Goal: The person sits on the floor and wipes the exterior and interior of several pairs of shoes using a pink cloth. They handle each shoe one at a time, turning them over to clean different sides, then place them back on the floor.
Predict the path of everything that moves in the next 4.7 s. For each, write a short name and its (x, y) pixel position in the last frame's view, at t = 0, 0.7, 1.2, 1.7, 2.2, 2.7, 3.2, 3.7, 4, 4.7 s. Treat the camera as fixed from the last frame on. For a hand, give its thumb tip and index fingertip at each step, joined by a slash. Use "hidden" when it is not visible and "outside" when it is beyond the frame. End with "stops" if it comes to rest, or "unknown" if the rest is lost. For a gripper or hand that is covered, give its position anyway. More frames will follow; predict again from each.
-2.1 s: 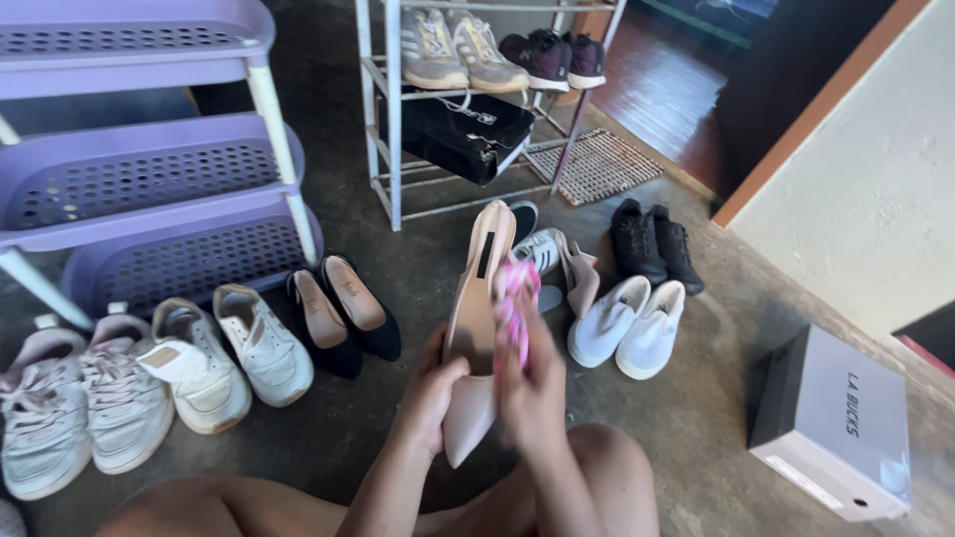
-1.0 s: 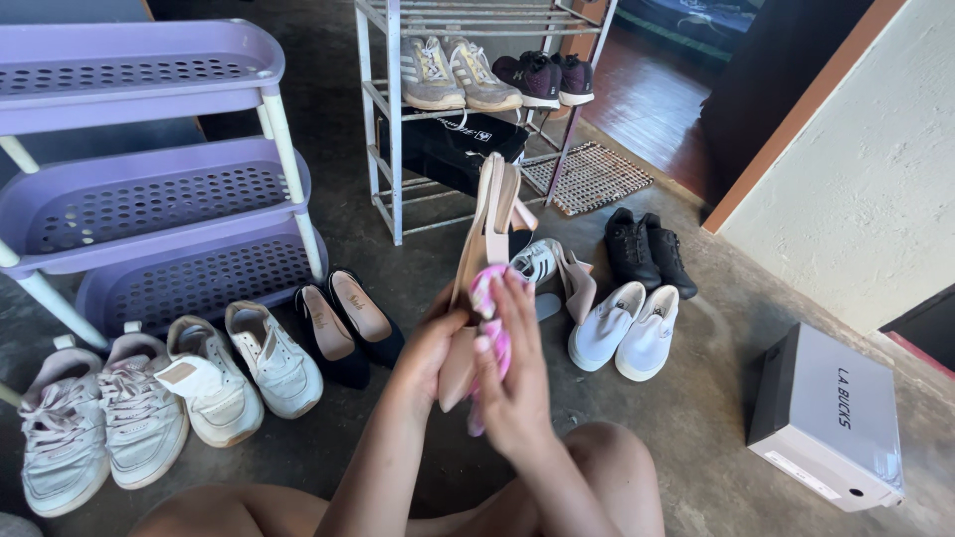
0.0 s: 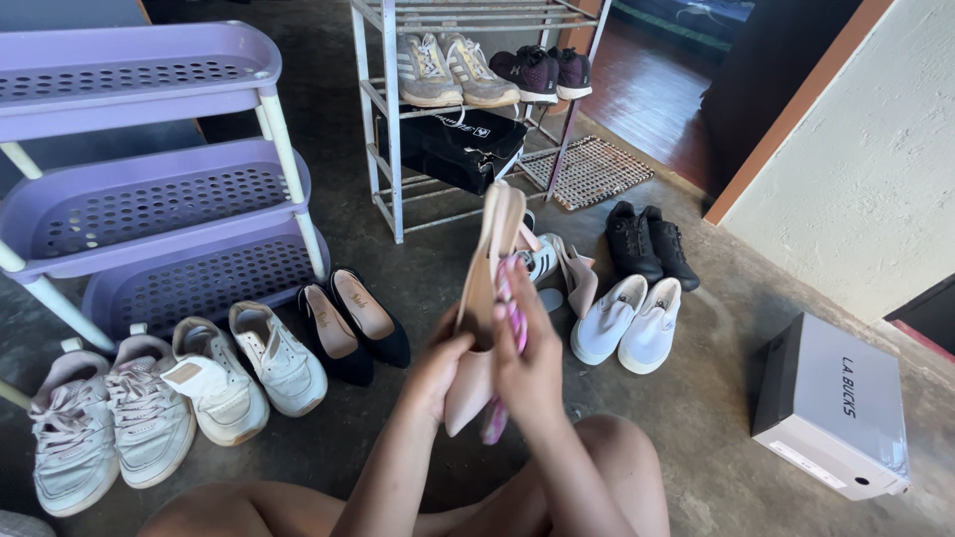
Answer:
beige slingback high-heel shoe: (480, 309) (480, 331) (478, 328) (475, 330) (453, 314) (476, 316) (466, 285) (454, 284) (504, 278) (479, 311)
pink checkered cloth: (509, 328) (506, 332) (511, 314) (506, 314) (502, 375) (529, 329) (480, 340) (473, 364) (499, 295) (549, 287)
left hand: (470, 336)/(474, 300) (475, 360)/(471, 320) (471, 355)/(472, 319) (469, 354)/(467, 319) (448, 338)/(438, 302) (446, 323)/(487, 312) (407, 323)/(491, 312) (401, 317)/(472, 312) (455, 334)/(478, 290) (447, 334)/(466, 300)
right hand: (498, 308)/(511, 266) (497, 303)/(509, 255) (495, 305)/(513, 254) (490, 311)/(506, 258) (499, 364)/(498, 333) (513, 319)/(525, 298) (461, 374)/(459, 335) (459, 403)/(452, 360) (485, 324)/(485, 278) (571, 262)/(558, 243)

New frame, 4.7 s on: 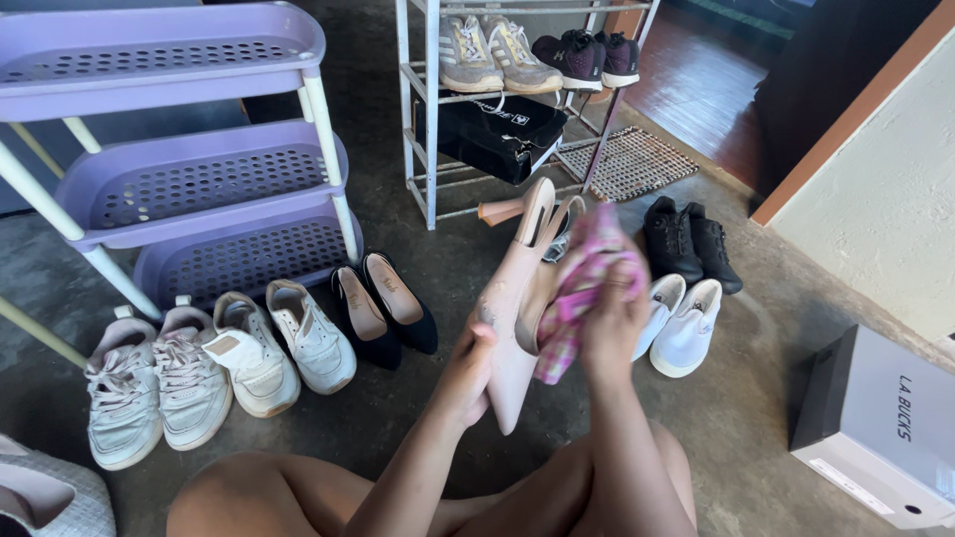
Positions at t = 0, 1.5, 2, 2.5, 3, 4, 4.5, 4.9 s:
beige slingback high-heel shoe: (513, 303) (504, 293) (463, 264) (469, 256) (502, 261) (499, 281) stops
pink checkered cloth: (588, 283) (610, 347) (580, 386) (493, 309) (508, 322) (506, 282) (512, 300) (519, 272)
left hand: (481, 325)/(500, 291) (411, 270)/(507, 286) (407, 265)/(472, 237) (419, 245)/(496, 253) (462, 250)/(515, 257) (464, 272)/(519, 284) (449, 266)/(508, 271) (459, 264)/(521, 270)
right hand: (613, 259)/(600, 238) (621, 267)/(613, 279) (584, 315)/(584, 312) (483, 320)/(478, 281) (501, 299)/(506, 250) (505, 297)/(504, 275) (504, 290)/(506, 274) (515, 276)/(518, 264)

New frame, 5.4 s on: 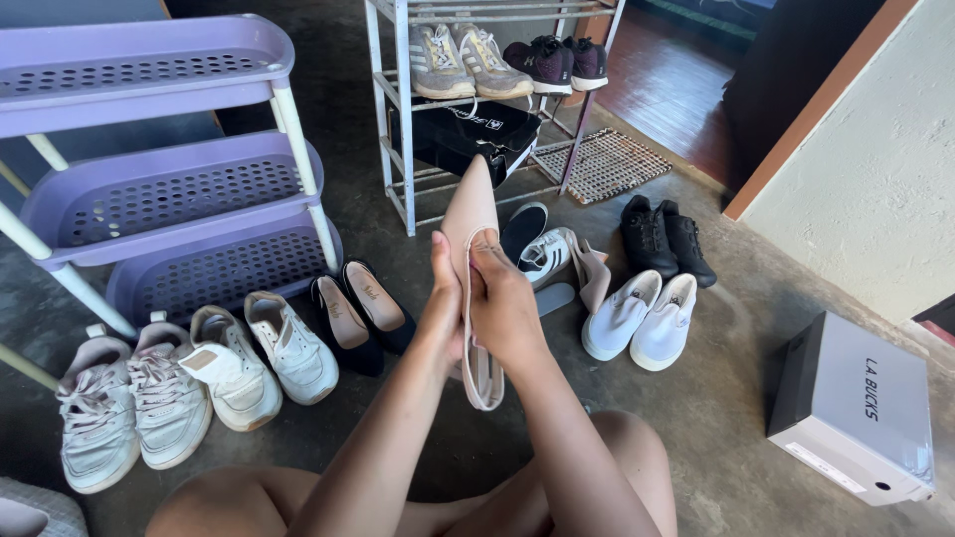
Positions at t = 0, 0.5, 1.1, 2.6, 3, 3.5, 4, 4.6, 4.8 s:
beige slingback high-heel shoe: (472, 261) (452, 267) (470, 249) (453, 227) (448, 219) (464, 211) (461, 269) (482, 318) (490, 330)
pink checkered cloth: (483, 290) (474, 304) (520, 337) (506, 338) (504, 338) (522, 320) (545, 293) (543, 271) (585, 290)
left hand: (433, 240)/(488, 251) (406, 244)/(467, 248) (425, 216)/(479, 228) (402, 205)/(457, 208) (390, 205)/(458, 203) (407, 199)/(472, 197) (382, 241)/(416, 215) (535, 287)/(525, 277) (522, 287)/(516, 285)
right hand: (480, 274)/(477, 233) (479, 328)/(461, 287) (512, 340)/(498, 299) (515, 325)/(506, 295) (522, 334)/(508, 308) (542, 284)/(541, 265) (545, 280)/(554, 259) (549, 274)/(550, 242) (588, 248)/(587, 221)

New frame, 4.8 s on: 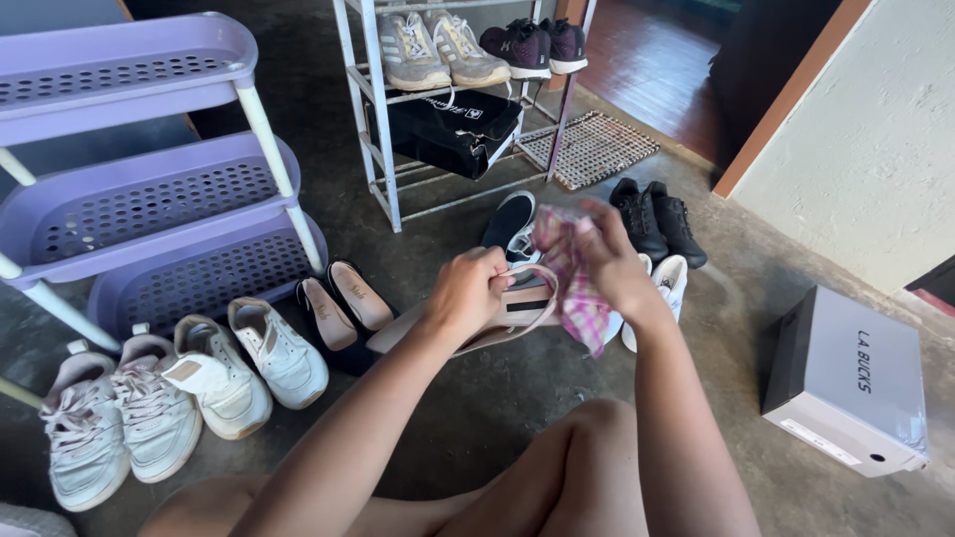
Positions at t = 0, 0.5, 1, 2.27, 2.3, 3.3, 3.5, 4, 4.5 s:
beige slingback high-heel shoe: (477, 321) (470, 351) (455, 347) (474, 346) (475, 346) (449, 363) (440, 369) (400, 292) (377, 296)
pink checkered cloth: (571, 276) (509, 310) (504, 312) (500, 277) (499, 277) (522, 308) (525, 332) (494, 329) (504, 290)
left hand: (508, 275)/(502, 274) (493, 267)/(500, 258) (476, 262)/(476, 259) (465, 250)/(460, 253) (465, 249)/(460, 252) (437, 266)/(448, 277) (443, 268)/(463, 281) (420, 299)/(405, 269) (391, 283)/(371, 274)
right hand: (572, 233)/(572, 206) (513, 274)/(515, 252) (508, 275)/(497, 247) (504, 256)/(510, 238) (499, 255)/(506, 238) (523, 265)/(525, 241) (507, 282)/(503, 271) (501, 290)/(508, 271) (507, 300)/(533, 263)

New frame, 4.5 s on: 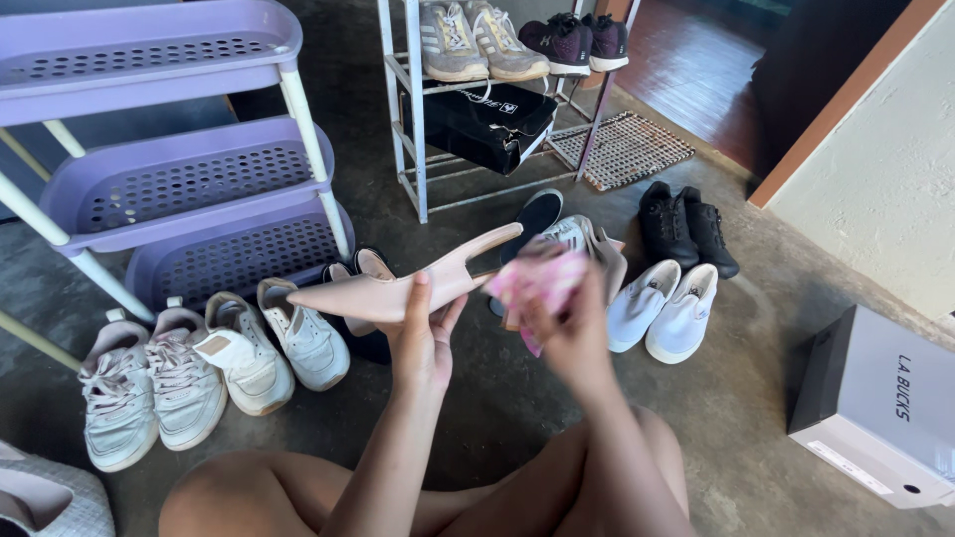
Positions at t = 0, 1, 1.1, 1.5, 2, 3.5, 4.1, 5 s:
beige slingback high-heel shoe: (406, 289) (440, 281) (449, 285) (459, 287) (431, 299) (470, 239) (536, 226) (525, 221)
pink checkered cloth: (534, 291) (533, 298) (532, 303) (522, 324) (532, 383) (497, 239) (570, 281) (587, 308)
left hand: (422, 278)/(400, 267) (413, 279)/(439, 277) (419, 285)/(451, 279) (426, 300)/(467, 285) (439, 294)/(405, 278) (454, 247)/(474, 247) (520, 235)/(534, 213) (506, 215)/(512, 195)
right hand: (536, 301)/(566, 265) (546, 280)/(546, 259) (547, 282)/(544, 259) (545, 285)/(522, 265) (553, 338)/(521, 318) (497, 276)/(485, 241) (578, 286)/(574, 269) (588, 306)/(582, 298)

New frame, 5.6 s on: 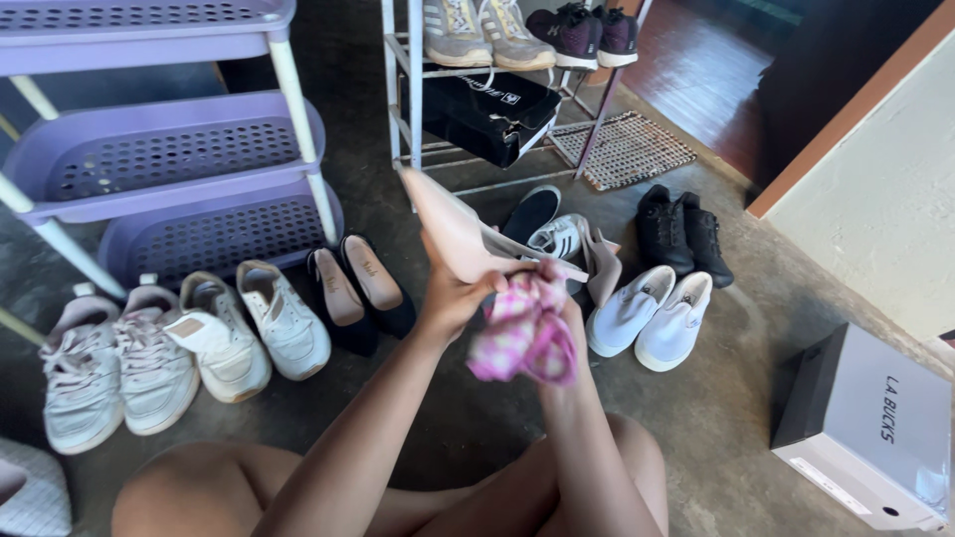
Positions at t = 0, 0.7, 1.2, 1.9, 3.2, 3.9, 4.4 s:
beige slingback high-heel shoe: (475, 242) (465, 296) (157, 340) outside outside outside hidden
pink checkered cloth: (522, 328) (516, 300) (329, 320) outside outside (123, 432) (405, 320)
left hand: (508, 280)/(454, 220) (435, 367)/(430, 316) (242, 406)/(211, 351) outside outside outside (299, 328)/(298, 301)
right hand: (546, 271)/(529, 267) (510, 258)/(492, 259) (335, 260)/(316, 266) outside outside (130, 363)/(110, 373) (419, 275)/(408, 271)

